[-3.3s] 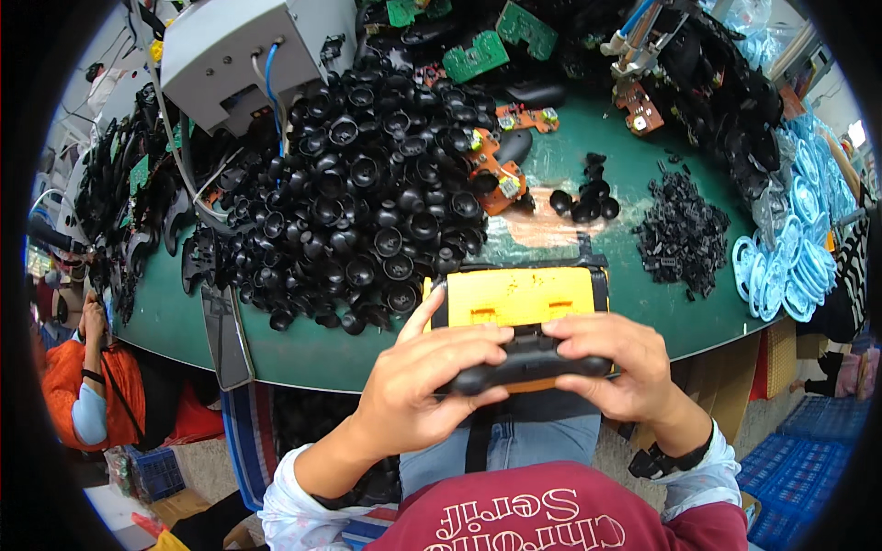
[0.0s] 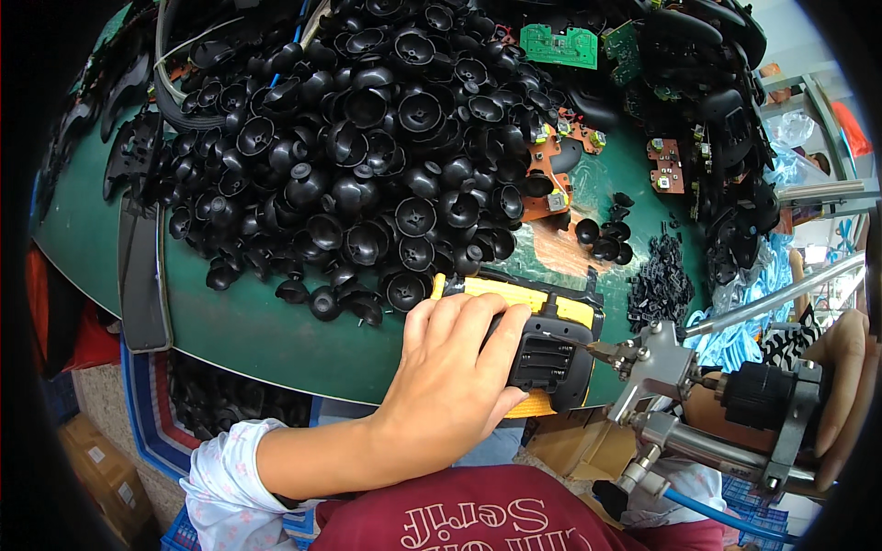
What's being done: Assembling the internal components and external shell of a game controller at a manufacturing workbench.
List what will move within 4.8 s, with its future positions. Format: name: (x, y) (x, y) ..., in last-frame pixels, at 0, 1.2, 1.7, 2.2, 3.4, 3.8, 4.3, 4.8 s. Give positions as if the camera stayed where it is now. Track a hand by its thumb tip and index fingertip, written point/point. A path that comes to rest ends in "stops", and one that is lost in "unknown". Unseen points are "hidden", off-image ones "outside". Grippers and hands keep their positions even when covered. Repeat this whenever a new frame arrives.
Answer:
assembled black game controller: (540, 355) (544, 359) (547, 386) (537, 382) hidden hidden hidden hidden
hanging power screwdriver with blue hose: hidden (623, 516) (786, 307) (813, 181) stops
orange and green circuit board: hidden hidden hidden hidden (757, 220) (777, 291) (576, 364) (551, 410)
black controller back shell: hidden hidden hidden hidden hidden (742, 298) (544, 433) hidden
left hand: (510, 397)/(529, 311) (497, 406)/(547, 317) (523, 393)/(528, 343) (514, 374)/(503, 330) (411, 473)/(435, 419) (528, 484)/(553, 426) (555, 379)/(559, 310) (519, 415)/(527, 375)

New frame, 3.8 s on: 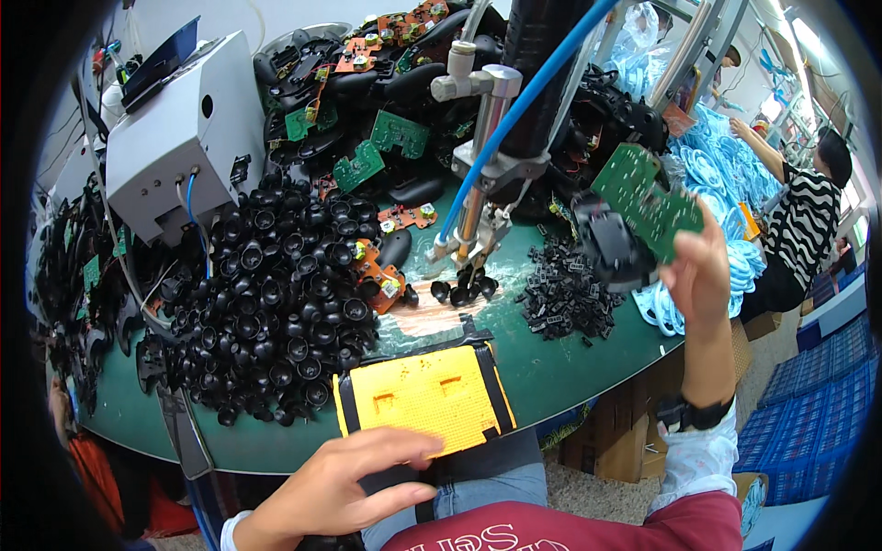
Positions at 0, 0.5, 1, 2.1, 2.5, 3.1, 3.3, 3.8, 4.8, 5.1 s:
orange and green circuit board: (648, 201) (425, 396) (451, 438) (421, 388) (391, 387) (395, 397) (402, 401) (413, 396) (421, 405) (430, 377)
black controller back shell: (611, 242) (427, 455) hidden (440, 437) (429, 425) (431, 435) (432, 433) (424, 444) (420, 448) (427, 433)
left hand: (430, 499)/(437, 448) (415, 412)/(413, 362) (440, 451)/(441, 418) (417, 402)/(399, 371) (378, 396)/(375, 366) (381, 412)/(378, 376) (398, 420)/(393, 384) (426, 415)/(411, 379) (421, 425)/(428, 387) (405, 415)/(372, 360)
right hand: (673, 235)/(669, 196) (483, 398)/(473, 379) (459, 420)/(454, 400) (550, 232)/(552, 232) (517, 367)/(510, 365) (495, 373)/(490, 364) (507, 371)/(500, 367) (462, 404)/(460, 392) (441, 436)/(410, 368) (458, 359)/(448, 326)

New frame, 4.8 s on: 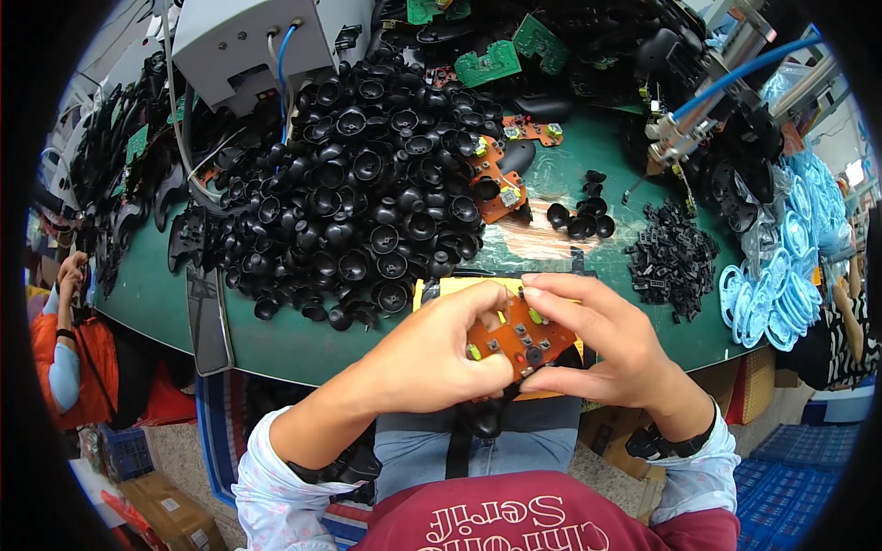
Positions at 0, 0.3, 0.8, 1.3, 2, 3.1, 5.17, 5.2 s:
orange and green circuit board: (518, 337) (537, 306) (540, 315) (508, 334) stops
black controller back shell: (507, 388) (516, 371) (509, 352) (501, 336) stops
left hand: (515, 361)/(524, 317) (497, 345)/(467, 272) (487, 394)/(475, 372) (489, 390)/(464, 363) (476, 400)/(481, 366) (476, 405)/(486, 370) (468, 393)/(493, 365) (466, 393)/(492, 365)
right hand: (528, 378)/(527, 290) (574, 293)/(570, 253) (576, 305)/(582, 269) (542, 331)/(546, 300) (543, 344)/(547, 313) (545, 346)/(546, 316) (567, 347)/(577, 332) (573, 353)/(588, 340)

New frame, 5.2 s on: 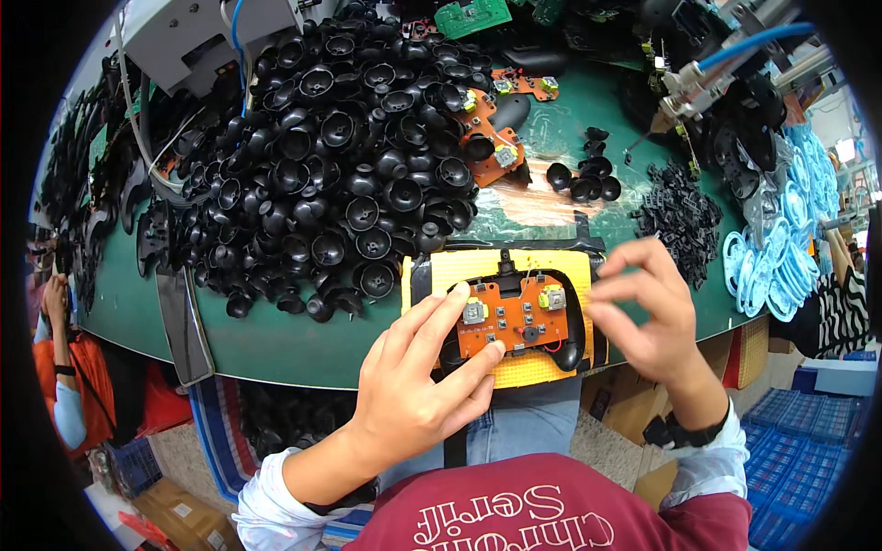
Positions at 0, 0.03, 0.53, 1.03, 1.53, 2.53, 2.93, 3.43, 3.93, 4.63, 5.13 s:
black thumbstick cap: hidden hidden hidden hidden hidden hidden (494, 203) (581, 288) (556, 303) (555, 308) (540, 302)
black thumbstick cap: hidden hidden hidden hidden hidden hidden hidden hidden (437, 292) (480, 312) (484, 312)
left hand: (471, 378)/(499, 349) (469, 379)/(497, 349) (475, 376)/(498, 348) (472, 375)/(495, 346) (471, 375)/(495, 348) (431, 345)/(435, 325) (384, 263)/(387, 241) (397, 247)/(394, 192) (428, 321)/(428, 278) (479, 344)/(485, 300) (457, 335)/(463, 301)
right hand: (579, 325)/(590, 309) (585, 331)/(602, 317) (555, 360)/(569, 348) (595, 356)/(601, 336) (574, 364)/(571, 345) (559, 329)/(554, 310) (504, 192)/(514, 186) (596, 315)/(594, 301) (571, 322)/(573, 304) (573, 324)/(566, 305) (543, 321)/(539, 294)

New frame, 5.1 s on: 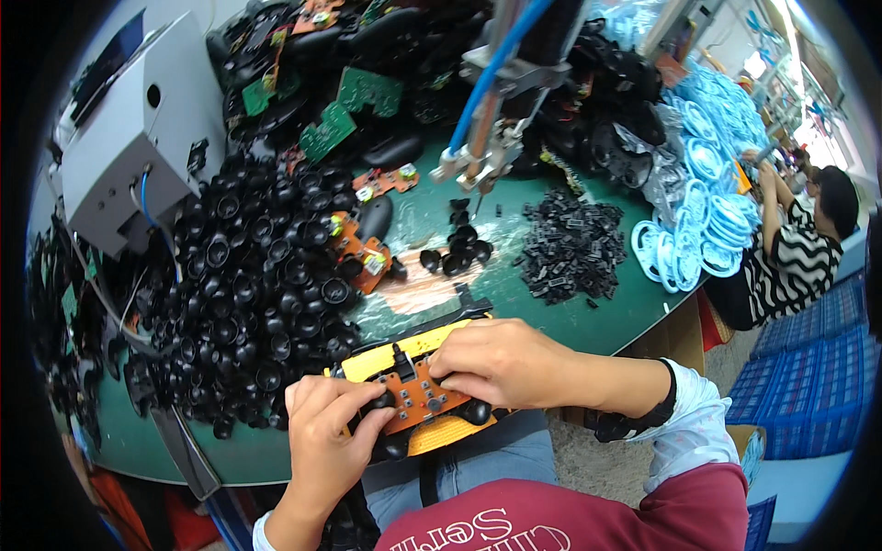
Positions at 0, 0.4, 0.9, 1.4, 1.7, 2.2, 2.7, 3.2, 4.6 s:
hanging power screwdriver with blue hose: (517, 76) (517, 76) (517, 76) (517, 76) (517, 76) (517, 76) (517, 76) (517, 76) (488, 32)
black controller back shell: (420, 401) (420, 401) (420, 401) (420, 401) (427, 410) (438, 426) (451, 442) (424, 415) (427, 384)
black controller front shell: hidden hidden (428, 360) (429, 392) (425, 394) (426, 400) (446, 431) (418, 404) hidden
left hand: (385, 417)/(376, 392) (344, 424)/(330, 393) (431, 413)/(401, 321) (404, 443)/(337, 364) (424, 436)/(374, 371) (425, 444)/(381, 386) (443, 453)/(423, 421) (412, 450)/(362, 403) (427, 417)/(469, 378)
right hand: (448, 388)/(435, 369) (630, 175)/(627, 163) (495, 355)/(466, 257) (473, 412)/(442, 350) (462, 418)/(430, 361) (458, 427)/(432, 371) (453, 451)/(440, 411) (485, 458)/(468, 312) outside

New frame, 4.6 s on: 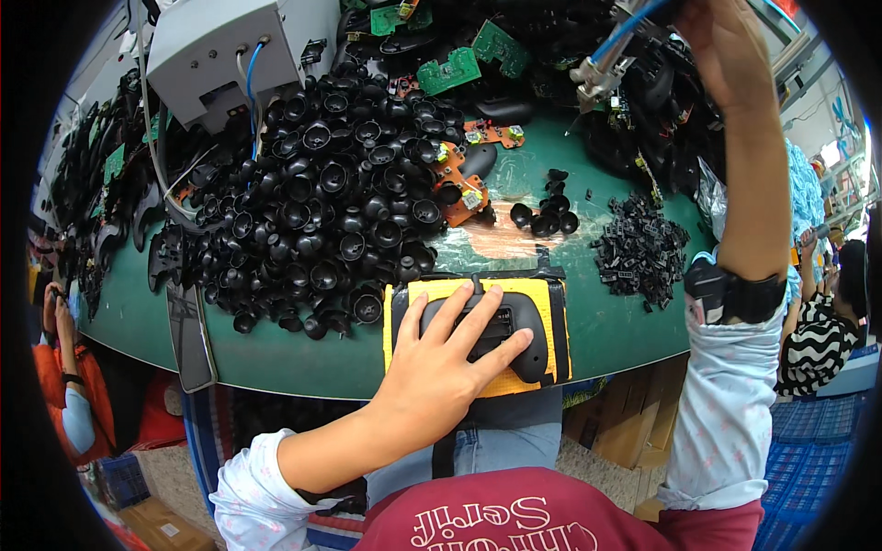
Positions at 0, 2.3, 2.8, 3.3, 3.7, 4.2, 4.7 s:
hanging power screwdriver with blue hose: (631, 34) hidden hidden (713, 82) (624, 25) stops
black controller back shell: (482, 333) (472, 334) (480, 333) (488, 371) (475, 405) (496, 392) (487, 365)
black controller front shell: hidden hidden hidden (501, 359) (495, 412) (472, 385) (467, 364)
left hand: (469, 368)/(527, 337) (481, 381)/(463, 296) (485, 380)/(466, 298) (480, 392)/(509, 374) (495, 437)/(467, 323) (518, 456)/(467, 315) (515, 420)/(461, 310)

